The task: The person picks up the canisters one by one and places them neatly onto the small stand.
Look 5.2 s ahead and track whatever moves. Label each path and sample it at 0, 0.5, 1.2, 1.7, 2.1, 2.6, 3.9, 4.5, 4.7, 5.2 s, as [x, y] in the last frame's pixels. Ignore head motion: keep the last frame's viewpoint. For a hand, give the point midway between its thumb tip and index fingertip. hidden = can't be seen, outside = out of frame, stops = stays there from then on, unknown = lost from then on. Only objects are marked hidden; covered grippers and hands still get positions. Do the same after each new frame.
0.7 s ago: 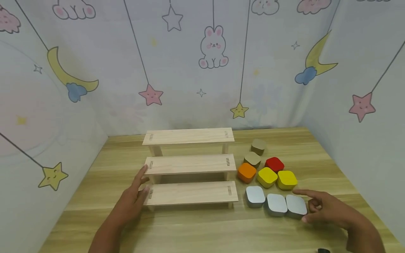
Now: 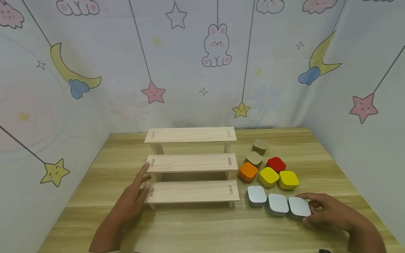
silver square canister: [299, 208] [303, 205] [302, 192] [290, 176] [276, 163] [259, 151] [179, 128] [166, 127] [165, 126] [162, 127]
right hand: [293, 208] [298, 205] [296, 192] [284, 174] [271, 164] [255, 151] [177, 131] [166, 130] [164, 128] [162, 130]

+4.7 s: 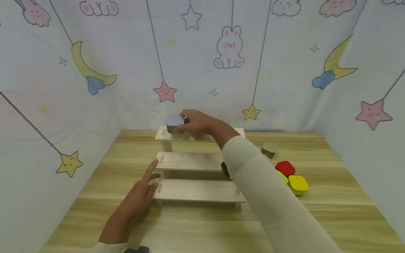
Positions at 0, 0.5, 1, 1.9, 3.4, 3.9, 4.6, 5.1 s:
right hand: [174, 126] [172, 128] [172, 129] [190, 122] [249, 161] [267, 179] [281, 195] [283, 203]

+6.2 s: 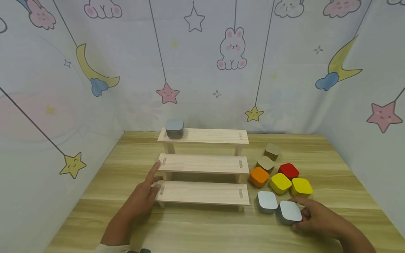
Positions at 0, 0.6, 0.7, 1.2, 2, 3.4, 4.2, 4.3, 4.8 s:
silver square canister: [290, 213] [293, 211] [294, 210] [295, 201] [294, 184] [242, 135] [217, 121] [215, 121] [205, 126]
right hand: [284, 214] [287, 212] [288, 210] [289, 205] [288, 185] [237, 139] [213, 124] [212, 123] [202, 128]

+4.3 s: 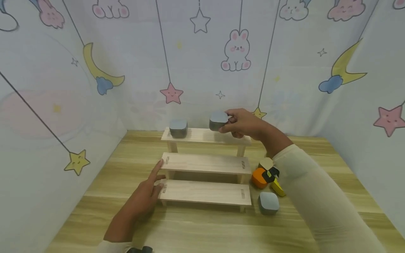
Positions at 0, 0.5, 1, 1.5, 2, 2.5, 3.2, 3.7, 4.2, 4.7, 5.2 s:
silver square canister: [219, 121] [209, 126] [207, 128] stops
right hand: [216, 123] [206, 128] [205, 131] [204, 131] [205, 131] [209, 129] [234, 124] [246, 149] [257, 169] [264, 188] [266, 194]

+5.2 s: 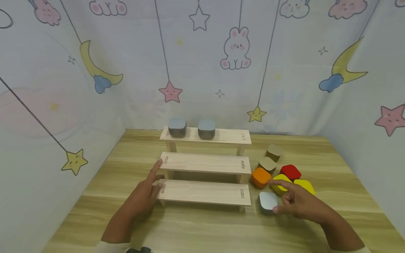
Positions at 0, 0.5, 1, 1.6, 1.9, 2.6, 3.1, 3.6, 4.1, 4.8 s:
silver square canister: [268, 202] [268, 202] [268, 202] [269, 202] [269, 201] [272, 196] [271, 180] [263, 160] [254, 140] [242, 128]
right hand: [265, 194] [265, 196] [264, 199] [263, 201] [263, 199] [267, 195] [266, 179] [258, 158] [249, 141] [236, 128]

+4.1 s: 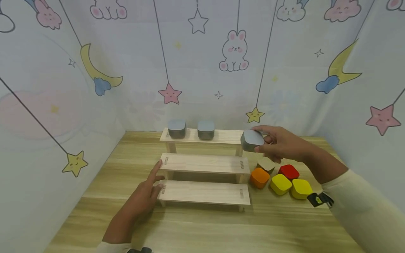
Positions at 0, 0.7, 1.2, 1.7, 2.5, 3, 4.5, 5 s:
silver square canister: [252, 141] [241, 128] [234, 130] stops
right hand: [247, 141] [235, 129] [229, 130] [230, 130] [239, 127] [265, 127] [297, 174] [299, 177]

